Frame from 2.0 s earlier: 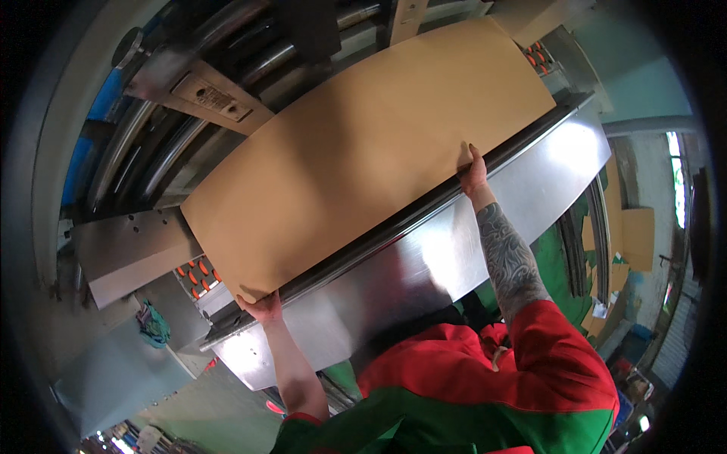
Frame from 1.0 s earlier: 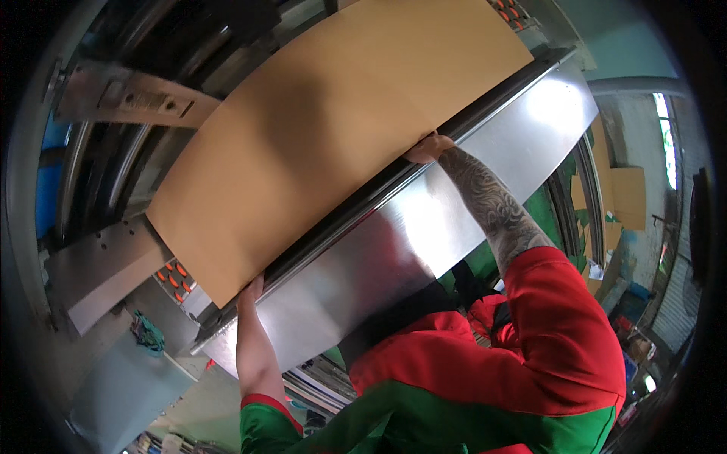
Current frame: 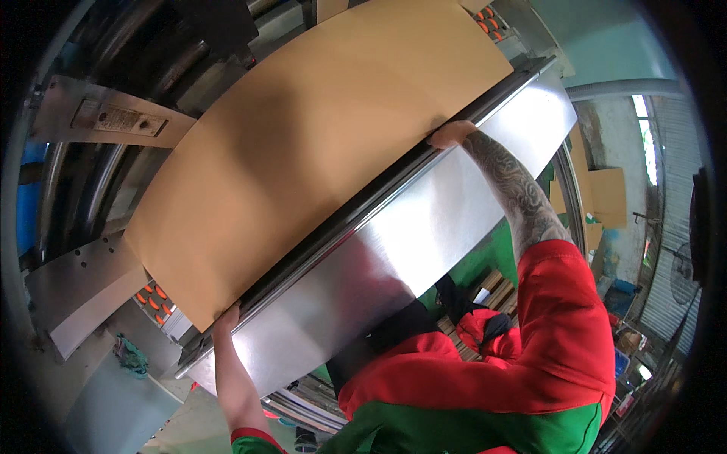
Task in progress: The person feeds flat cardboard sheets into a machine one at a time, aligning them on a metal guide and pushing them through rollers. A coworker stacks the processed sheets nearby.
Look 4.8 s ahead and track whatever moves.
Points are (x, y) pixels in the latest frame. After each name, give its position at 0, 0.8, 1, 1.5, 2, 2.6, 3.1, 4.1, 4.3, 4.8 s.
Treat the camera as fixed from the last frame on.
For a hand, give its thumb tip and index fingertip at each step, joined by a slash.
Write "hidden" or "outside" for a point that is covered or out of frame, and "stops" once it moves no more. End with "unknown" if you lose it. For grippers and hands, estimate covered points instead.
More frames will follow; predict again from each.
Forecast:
stack of brown cardboard sheets: (312, 142) (291, 155) (271, 153) stops
left hand: (237, 296)/(232, 295) (233, 301)/(225, 296) (250, 342)/(234, 332) (308, 378)/(292, 366) (327, 404)/(326, 394) (304, 369)/(292, 350) (292, 366)/(286, 348) (269, 375)/(239, 362) (276, 376)/(246, 360) (277, 382)/(258, 368)
right hand: (437, 151)/(436, 145) (432, 141)/(429, 135) (430, 162)/(427, 139) (396, 303)/(395, 283) (313, 437)/(292, 435) (398, 375)/(403, 367) (395, 379)/(397, 371) (399, 372)/(400, 365) (398, 375)/(398, 369) (396, 379)/(397, 372)

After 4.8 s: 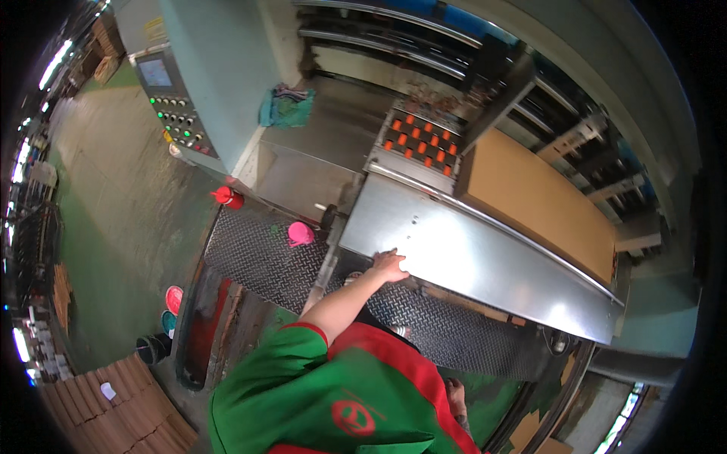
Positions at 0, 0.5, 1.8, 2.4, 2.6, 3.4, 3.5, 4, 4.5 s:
left hand: (404, 278)/(401, 255) (388, 280)/(391, 252) (379, 282)/(390, 256) (373, 278)/(384, 255) (370, 277)/(381, 255) (361, 276)/(376, 251) stops
right hand: (446, 380)/(444, 378) (437, 370)/(436, 366) (415, 353)/(419, 350) (409, 360)/(409, 352) (407, 352)/(409, 347) (400, 358)/(401, 357) (400, 359)/(401, 358) (404, 359)/(405, 357) (409, 359)/(409, 358)

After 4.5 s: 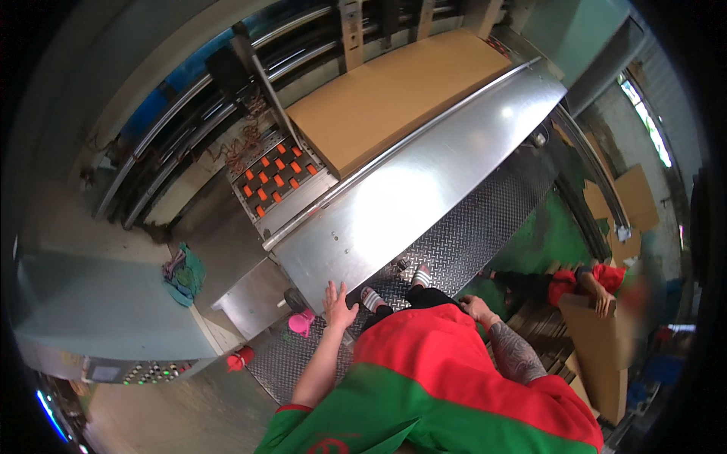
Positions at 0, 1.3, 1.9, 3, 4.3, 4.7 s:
left hand: (357, 305)/(341, 282) (340, 294)/(333, 291) (358, 242)/(352, 244) (352, 253)/(345, 255) (447, 159)/(438, 145) (450, 159)/(439, 145)
right hand: (459, 304)/(459, 300) (461, 295)/(460, 296) (477, 301)/(474, 302) (449, 358)/(449, 355) (426, 207)/(421, 201) (436, 211)/(432, 205)

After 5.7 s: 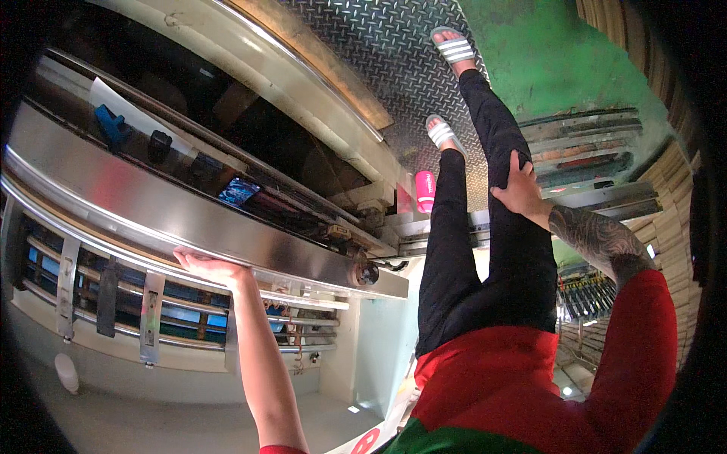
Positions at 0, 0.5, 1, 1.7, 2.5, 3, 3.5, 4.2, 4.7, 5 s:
left hand: (184, 259)/(177, 249) (186, 257)/(176, 249) (197, 255)/(177, 247) (204, 215)/(188, 222) (196, 214)/(181, 220) (252, 214)/(227, 207) (419, 270)/(419, 256) (408, 269)/(402, 263) (380, 262)/(382, 257) (365, 256)/(351, 260)
right hand: (495, 190)/(517, 150) (491, 190)/(514, 152) (489, 179)/(512, 148) (487, 203)/(485, 180) (563, 207)/(565, 193) (556, 195)/(557, 187) (532, 183)/(535, 173) (510, 209)/(508, 193) (613, 135)/(613, 128) (481, 162)/(485, 135)

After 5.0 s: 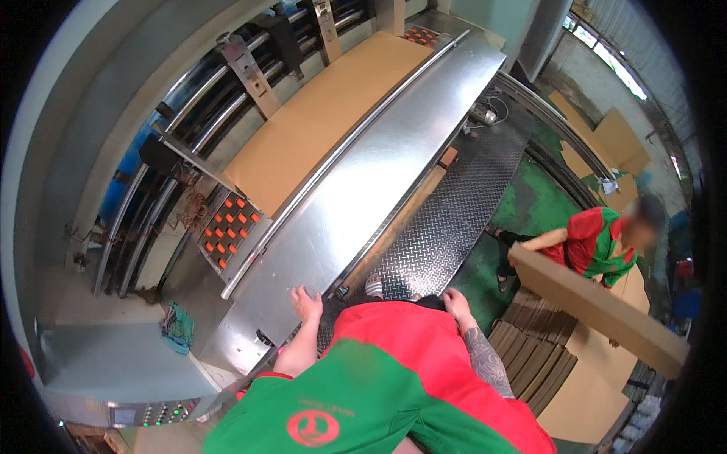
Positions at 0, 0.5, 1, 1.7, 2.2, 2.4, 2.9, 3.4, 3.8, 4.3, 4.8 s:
stack of brown cardboard sheets: (596, 309) (596, 309) (596, 309) (449, 139) (379, 130) (354, 126) (326, 138) (328, 136) (361, 140) (395, 123) (365, 132)
left hand: (318, 294)/(303, 286) (329, 288)/(302, 272) (305, 244)/(302, 240) (278, 196)/(307, 186) (255, 266)/(266, 240) (246, 252)/(247, 231) (248, 241)/(248, 217) (261, 240)/(267, 216) (282, 247)/(256, 256) (170, 267)/(158, 274) (226, 310)/(223, 302)
right hand: (444, 296)/(445, 297) (443, 294)/(449, 293) (444, 292)/(446, 291) (469, 147)/(465, 98) (397, 128)/(378, 102) (383, 118)/(354, 88) (384, 111)/(354, 83) (366, 131)/(345, 105) (378, 100)/(349, 72) (453, 79)/(450, 79) (440, 112)/(423, 113)

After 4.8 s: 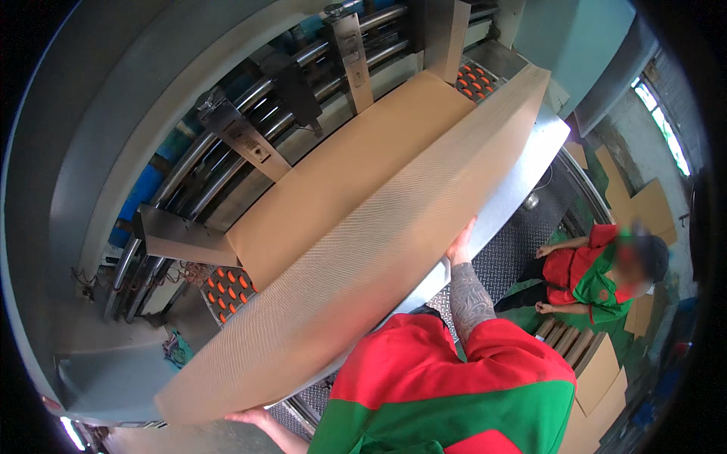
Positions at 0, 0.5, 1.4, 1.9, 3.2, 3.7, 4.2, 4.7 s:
stack of brown cardboard sheets: (375, 255) (385, 237) (351, 196) (347, 187) (356, 178) (362, 178) (359, 175) (344, 182)
left hand: (222, 417)/(218, 394) (273, 346)/(284, 352) (263, 303)/(273, 301) (260, 293)/(272, 289) (310, 290)/(310, 295) (304, 286)/(305, 295) (300, 280)/(304, 286) (333, 356)/(308, 341)
right hand: (476, 216)/(456, 207) (485, 212)/(479, 229) (441, 151)/(436, 165) (422, 165)/(423, 169) (404, 205)/(408, 204) (398, 204)/(401, 196) (399, 200)/(406, 193) (442, 334)/(450, 319)

